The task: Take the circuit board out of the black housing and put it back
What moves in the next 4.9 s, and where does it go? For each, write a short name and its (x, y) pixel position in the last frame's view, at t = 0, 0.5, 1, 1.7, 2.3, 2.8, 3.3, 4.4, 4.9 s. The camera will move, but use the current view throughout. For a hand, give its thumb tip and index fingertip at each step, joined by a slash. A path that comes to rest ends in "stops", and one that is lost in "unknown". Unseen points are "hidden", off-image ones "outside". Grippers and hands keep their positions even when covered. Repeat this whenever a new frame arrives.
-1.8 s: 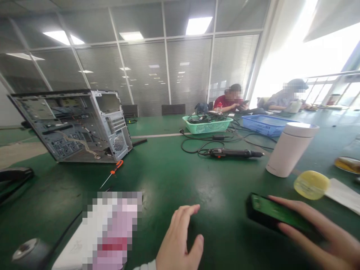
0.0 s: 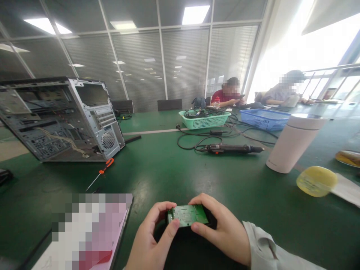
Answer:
green circuit board with display: (188, 216) (186, 228) (184, 215) (176, 209) (167, 200) (164, 203) (160, 202) (159, 202) (162, 204)
black housing: (190, 235) (196, 245) (195, 239) (193, 236) (195, 230) (202, 228) (204, 188) (264, 206) hidden
left hand: (174, 217)/(175, 208) (185, 232)/(186, 224) (175, 212)/(182, 215) (172, 206)/(174, 210) (161, 199)/(168, 205) (156, 198)/(173, 204) (152, 197)/(173, 206) (153, 197)/(171, 202) (159, 196)/(176, 205)
right hand: (190, 223)/(189, 210) (189, 236)/(187, 214) (196, 226)/(190, 199) (195, 215)/(191, 195) (199, 215)/(193, 194) (205, 203)/(194, 192) (214, 184)/(205, 189) (264, 211)/(258, 194) unknown

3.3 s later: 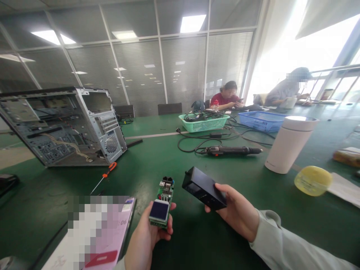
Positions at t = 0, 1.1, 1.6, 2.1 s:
green circuit board with display: (163, 202) (162, 203) (165, 205) (174, 206)
black housing: (204, 189) (263, 206) hidden hidden
left hand: (155, 198)/(175, 207) (156, 198)/(173, 203) (161, 197)/(178, 206) (168, 203)/(170, 202)
right hand: (214, 184)/(206, 190) (263, 210)/(257, 194) unknown

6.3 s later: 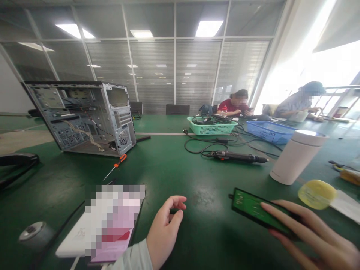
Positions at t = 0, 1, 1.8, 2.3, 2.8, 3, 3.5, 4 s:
green circuit board with display: (259, 209) hidden hidden (202, 204) (206, 212) (207, 212) (206, 217) (200, 224)
black housing: (260, 215) (207, 209) (206, 204) (204, 215) (208, 220) (209, 222) (209, 235) (210, 241)
left hand: (182, 211)/(186, 202) (181, 220)/(184, 192) (180, 209)/(182, 191) (185, 209)/(186, 198) (190, 217)/(191, 207) (190, 216)/(191, 207) (195, 225)/(196, 211) (193, 216)/(195, 223)
right hand: (260, 227)/(249, 204) (209, 196)/(204, 208) (209, 196)/(201, 205) (214, 215)/(202, 198) (216, 221)/(206, 200) (211, 218)/(207, 204) (211, 220)/(208, 214) (209, 227)/(203, 198)

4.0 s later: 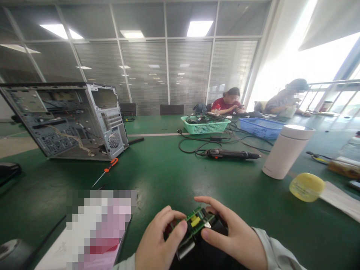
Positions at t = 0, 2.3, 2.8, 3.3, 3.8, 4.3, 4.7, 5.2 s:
green circuit board with display: (192, 228) (165, 200) (175, 209) (178, 211) (187, 224) (194, 217) (196, 224) (210, 218)
left hand: (184, 220)/(188, 227) (165, 198)/(164, 198) (179, 206)/(174, 210) (177, 207)/(175, 205) (178, 230)/(185, 210) (186, 226)/(185, 208) (185, 227)/(179, 200) (172, 210)/(177, 198)

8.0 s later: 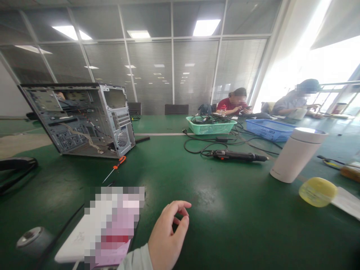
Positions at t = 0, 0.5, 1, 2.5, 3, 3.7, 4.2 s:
green circuit board with display: hidden hidden (250, 221) (196, 201) (202, 208) (200, 213) (195, 225)
black housing: hidden hidden (251, 226) (199, 213) (204, 218) (205, 232) (213, 241)
left hand: (185, 216)/(191, 210) (184, 218)/(191, 210) (182, 218)/(188, 203) (173, 201)/(177, 193) (184, 215)/(186, 201) (188, 208)/(188, 215) (198, 225)/(199, 222)

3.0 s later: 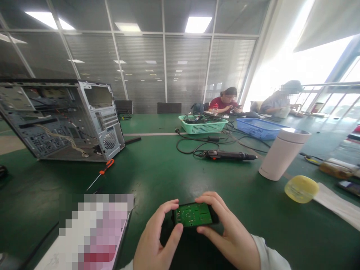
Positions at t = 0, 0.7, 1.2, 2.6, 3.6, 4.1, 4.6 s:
green circuit board with display: (193, 215) (191, 220) (186, 235) (167, 214) (170, 208) (171, 202) (184, 236)
black housing: (195, 226) (196, 241) (204, 250) (201, 221) hidden hidden hidden
left hand: (175, 223)/(176, 208) (178, 217)/(179, 224) (188, 235)/(190, 230) (167, 203)/(175, 232) (170, 202)/(174, 209) (171, 208)/(167, 199) (179, 240)/(186, 220)
right hand: (200, 222)/(194, 205) (197, 225)/(194, 214) (198, 232)/(193, 222) (203, 209)/(194, 221) unknown

